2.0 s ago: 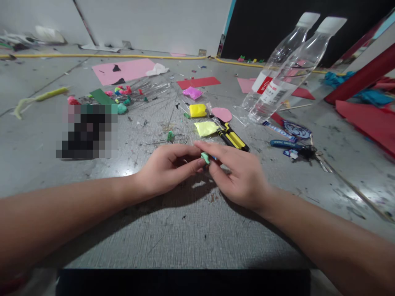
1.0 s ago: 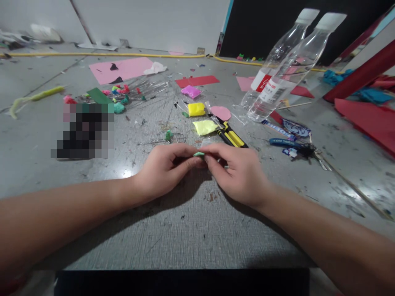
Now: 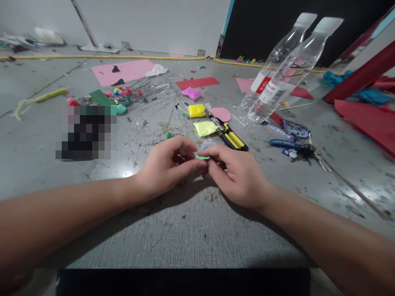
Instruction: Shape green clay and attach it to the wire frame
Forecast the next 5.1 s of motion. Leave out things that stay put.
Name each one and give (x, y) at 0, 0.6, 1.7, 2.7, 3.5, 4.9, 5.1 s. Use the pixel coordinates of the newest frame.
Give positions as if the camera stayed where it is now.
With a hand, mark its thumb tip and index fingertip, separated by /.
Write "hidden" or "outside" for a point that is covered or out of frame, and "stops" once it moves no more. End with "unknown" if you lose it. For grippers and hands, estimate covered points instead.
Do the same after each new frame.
light green clay piece: (202, 157) (206, 162) (207, 156) (210, 171) (205, 160) (200, 158) (200, 159)
left hand: (204, 163)/(198, 156) (201, 159)/(193, 174) (204, 162)/(203, 164) (207, 170)/(212, 171) (202, 159)/(195, 177) (202, 163)/(197, 156) (199, 159)/(204, 156)
right hand: (208, 162)/(196, 158) (197, 168)/(200, 168) (204, 159)/(192, 161) (208, 171)/(211, 182) (198, 164)/(215, 173) (207, 160)/(199, 163) (207, 158)/(198, 160)

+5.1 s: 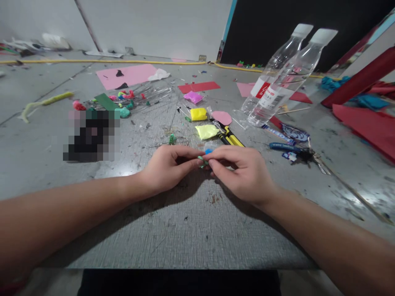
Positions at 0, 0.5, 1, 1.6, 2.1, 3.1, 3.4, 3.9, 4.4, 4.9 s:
light green clay piece: (202, 161) (204, 157) (202, 160) (201, 160) (205, 158) (208, 162) (208, 161) (208, 156) (209, 151) (194, 152)
blue clay packet: (209, 151) (209, 151) (209, 151) (209, 151) (209, 151) (209, 151) (209, 151) (209, 151) (209, 151) (207, 159)
left hand: (201, 161)/(207, 158) (204, 162)/(208, 152) (199, 162)/(203, 167) (201, 160)/(207, 155) (206, 167)/(202, 175) (209, 167)/(204, 171) (205, 165)/(212, 158) (203, 160)/(196, 172) (204, 157)/(210, 149) (202, 155)/(195, 165)
right hand: (209, 160)/(200, 162) (209, 160)/(200, 161) (202, 164)/(200, 162) (206, 172)/(199, 162) (207, 161)/(207, 166) (212, 164)/(210, 173) (211, 166)/(213, 175) (203, 168)/(200, 165) (216, 150)/(214, 150) (207, 157)/(204, 155)

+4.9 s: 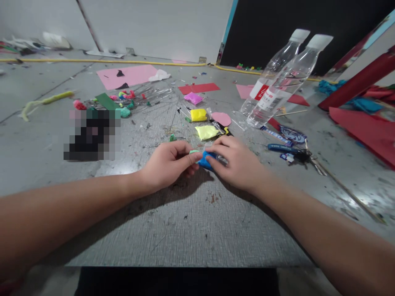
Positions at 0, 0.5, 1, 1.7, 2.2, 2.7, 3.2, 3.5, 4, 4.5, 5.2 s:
light green clay piece: (194, 152) (196, 148) (198, 150) (200, 159) (199, 160) (201, 153) (206, 157) (204, 149) (202, 152) (201, 151) (199, 148)
left hand: (202, 155)/(195, 164) (198, 153)/(202, 147) (203, 156)/(202, 145) (205, 163)/(204, 164) (205, 166)/(205, 159) (201, 155)/(205, 154) (207, 165)/(206, 162) (202, 159)/(205, 144) (205, 162)/(205, 152) (204, 158)/(204, 156) (203, 153)/(202, 154)
right hand: (207, 157)/(204, 155) (211, 154)/(212, 160) (212, 154)/(211, 160) (210, 156)/(207, 161) (197, 162)/(205, 162) (201, 163)/(197, 156) (207, 155)/(206, 165) (202, 159)/(204, 161) (202, 159)/(203, 169) (209, 146)/(208, 155) (208, 146)/(206, 148)

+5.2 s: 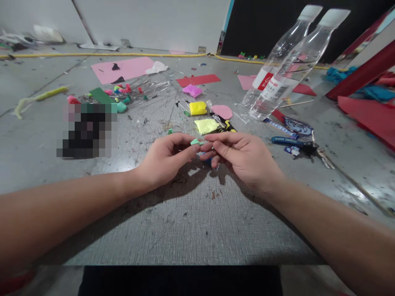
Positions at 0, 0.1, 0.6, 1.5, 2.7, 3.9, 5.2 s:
left hand: (201, 148)/(201, 149) (201, 148)/(201, 150) (201, 148)/(201, 152) (202, 146)/(199, 150) (197, 144)/(196, 157) (199, 146)/(197, 157) (202, 151)/(194, 159)
right hand: (207, 140)/(205, 142) (203, 151)/(208, 147) (205, 144)/(209, 142) (203, 150)/(205, 149) (203, 151)/(207, 144) (212, 138)/(207, 155) (204, 153)/(215, 160)

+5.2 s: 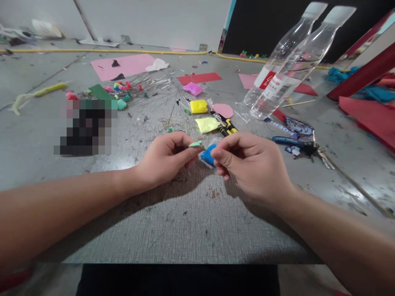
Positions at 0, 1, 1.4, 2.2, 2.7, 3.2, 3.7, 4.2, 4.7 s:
light green clay piece: (196, 145) (208, 152) (202, 152) (202, 154) (208, 160) (202, 154) (206, 154) (204, 153) (199, 155)
left hand: (203, 149)/(194, 158) (207, 164)/(207, 169) (208, 159)/(196, 158) (204, 157)/(203, 157) (207, 170)/(209, 168) (199, 156)/(205, 156) (207, 157)/(201, 157) (204, 164)/(214, 140) (202, 157)/(209, 153)
right hand: (205, 151)/(216, 158) (202, 156)/(206, 158) (203, 156)/(202, 151) (206, 161)/(195, 164) (207, 155)/(211, 159) (200, 159)/(205, 152) (210, 161)/(198, 159) (208, 154)/(200, 153) (206, 161)/(196, 159)

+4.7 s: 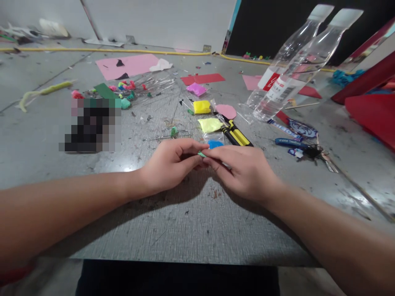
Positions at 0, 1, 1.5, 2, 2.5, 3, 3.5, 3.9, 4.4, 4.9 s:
light green clay piece: (202, 155) (206, 154) (203, 155) (208, 156) (213, 158) (211, 147) (203, 159) (195, 169) (192, 189) hidden
wire frame with green clay: (173, 132) (173, 132) (173, 132) (171, 140) (169, 146) (178, 178) (186, 161) stops
blue clay packet: (215, 145) (215, 145) (215, 145) (214, 149) (222, 141) stops
left hand: (204, 157)/(212, 153) (207, 161)/(210, 163) (204, 159)/(201, 154) (172, 127)/(171, 123) (157, 142)/(161, 147) (173, 173)/(169, 160) (182, 165)/(182, 147) (195, 172)/(197, 174) (194, 188)/(191, 190) (161, 145)/(160, 156)
right hand: (209, 161)/(199, 159) (213, 153)/(203, 156) (199, 163)/(201, 156) (214, 132)/(215, 136) (197, 158)/(199, 164) (204, 149)/(204, 145) (202, 165)/(195, 159) (197, 175)/(197, 173) (201, 183)/(204, 192) (193, 183)/(198, 185)

